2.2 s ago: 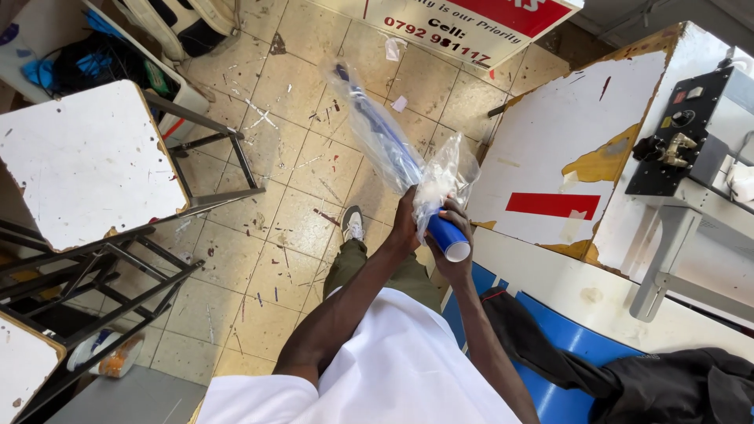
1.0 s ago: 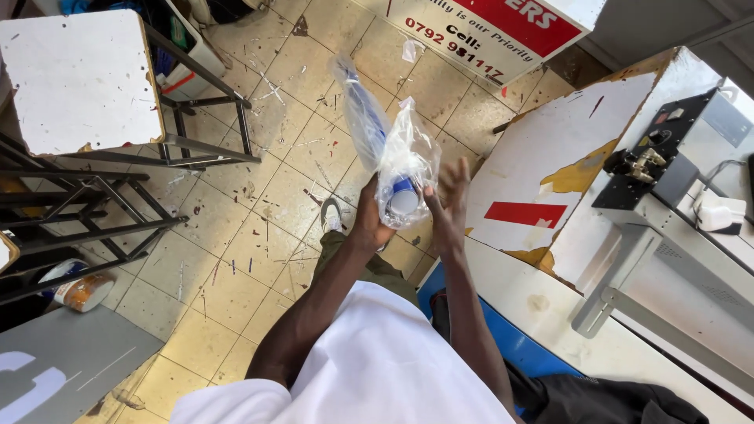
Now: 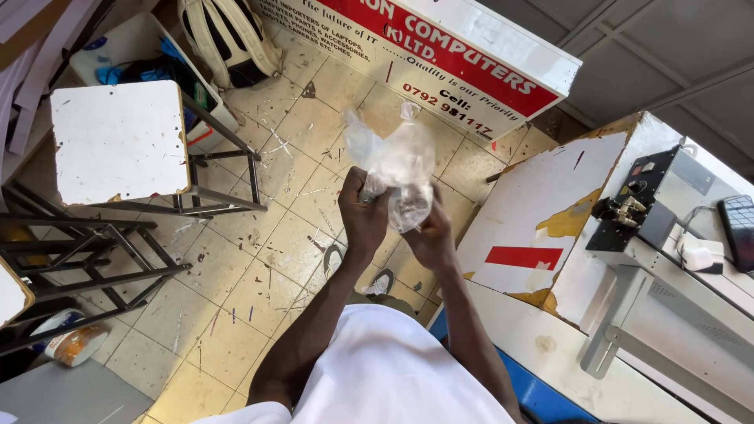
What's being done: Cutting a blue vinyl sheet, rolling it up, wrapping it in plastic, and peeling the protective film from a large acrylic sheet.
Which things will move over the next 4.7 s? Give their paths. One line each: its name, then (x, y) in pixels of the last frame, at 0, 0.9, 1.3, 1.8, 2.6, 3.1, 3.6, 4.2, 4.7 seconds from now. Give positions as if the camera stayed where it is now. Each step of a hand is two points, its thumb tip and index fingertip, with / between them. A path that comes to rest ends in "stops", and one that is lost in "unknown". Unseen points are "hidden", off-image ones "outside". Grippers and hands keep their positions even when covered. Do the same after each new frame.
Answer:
blue vinyl roll in clear plastic sleeve: (389, 165) (349, 117) (342, 118) (330, 88) (338, 95) (350, 118) (373, 141) (403, 192) (391, 165)
left hand: (390, 189)/(378, 194) (360, 141)/(342, 127) (345, 125)/(357, 127) (344, 112)/(350, 108) (365, 112)/(359, 75) (388, 140)/(370, 94) (397, 187)/(383, 140) (420, 199)/(422, 203) (430, 246)/(415, 219)
right hand: (391, 218)/(402, 189) (393, 155)/(382, 147) (373, 133)/(389, 113) (378, 114)/(365, 106) (368, 108)/(380, 78) (387, 127)/(387, 97) (419, 153)/(412, 138) (426, 258)/(420, 226) (473, 291)/(479, 254)

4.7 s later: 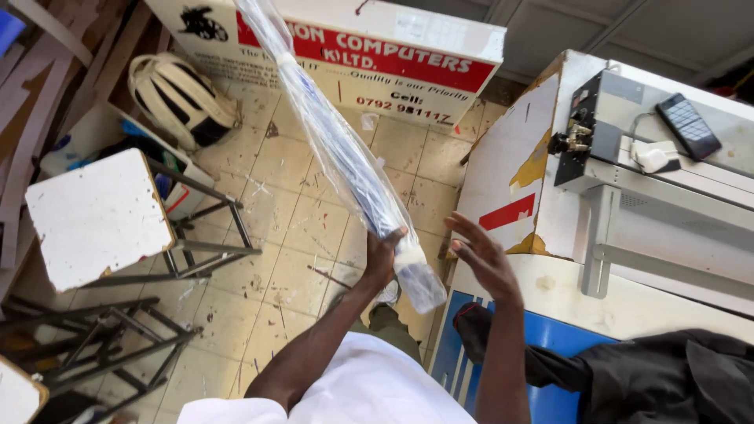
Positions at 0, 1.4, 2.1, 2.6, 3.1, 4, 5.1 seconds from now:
blue vinyl roll in clear plastic sleeve: (336, 147) outside outside outside hidden hidden hidden
white square-top stool with black legs: (100, 219) (100, 219) (100, 219) (100, 219) (100, 219) (126, 182) (149, 161)
left hand: (408, 224)/(390, 206) outside outside (406, 350)/(416, 334) (160, 256)/(188, 234) (155, 209)/(138, 239) (158, 217)/(148, 202)
right hand: (452, 247)/(451, 214) outside outside (504, 402)/(525, 396) (183, 275)/(163, 246) (146, 129)/(181, 144) (167, 202)/(157, 179)

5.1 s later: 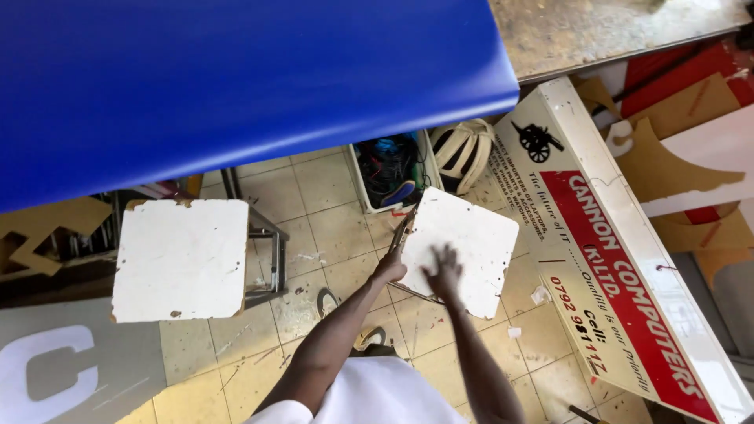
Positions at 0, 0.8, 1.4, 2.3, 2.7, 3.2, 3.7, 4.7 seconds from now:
white square-top stool with black legs: (459, 251) (507, 287) (511, 249) stops
large blue vinyl sheet with white backing: (236, 77) (236, 77) (202, 13) outside outside (248, 4) outside (187, 11)
left hand: (404, 268)/(403, 243) (426, 273)/(430, 262) (325, 146)/(342, 106) (335, 91)/(349, 55) (321, 104)/(331, 72) (317, 126)/(322, 95) (324, 127)/(327, 100) (289, 132)/(288, 106)
right hand: (421, 266)/(432, 243) (452, 285)/(453, 272) (396, 119)/(395, 121) (427, 20)/(438, 32) (460, 25)/(467, 37) (461, 57)/(470, 64) (459, 66)/(475, 81) (430, 62)/(444, 62)

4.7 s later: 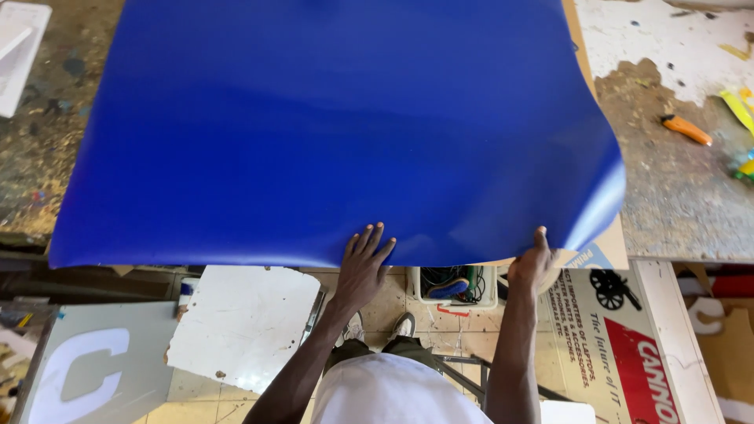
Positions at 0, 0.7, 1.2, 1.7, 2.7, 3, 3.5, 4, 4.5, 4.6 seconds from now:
large blue vinyl sheet with white backing: (336, 130) (341, 129) (283, 137) (263, 145) (189, 156) (239, 167) stops
left hand: (388, 262)/(396, 240) (385, 269)/(392, 241) (443, 261)/(445, 234) (382, 248)/(365, 243) (290, 260)/(286, 240) (391, 257)/(400, 232) (506, 272)/(508, 244) (511, 234)/(514, 216) (567, 275)/(565, 268) (571, 273)/(566, 268)
right hand: (540, 236)/(552, 236) (550, 239)/(567, 232) (449, 261)/(463, 230) (446, 272)/(444, 245) (320, 261)/(319, 228) (398, 256)/(391, 231) (495, 270)/(510, 245) (569, 264)/(580, 251) (582, 283)/(590, 277) (582, 285)/(590, 280)

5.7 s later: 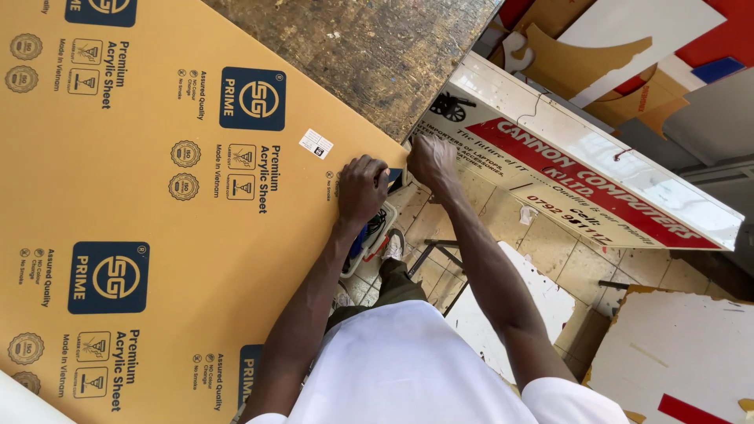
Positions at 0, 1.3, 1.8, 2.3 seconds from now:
right hand: (417, 156)/(421, 158) (409, 152)/(411, 156) (402, 154)/(400, 157) (387, 156)/(387, 158)

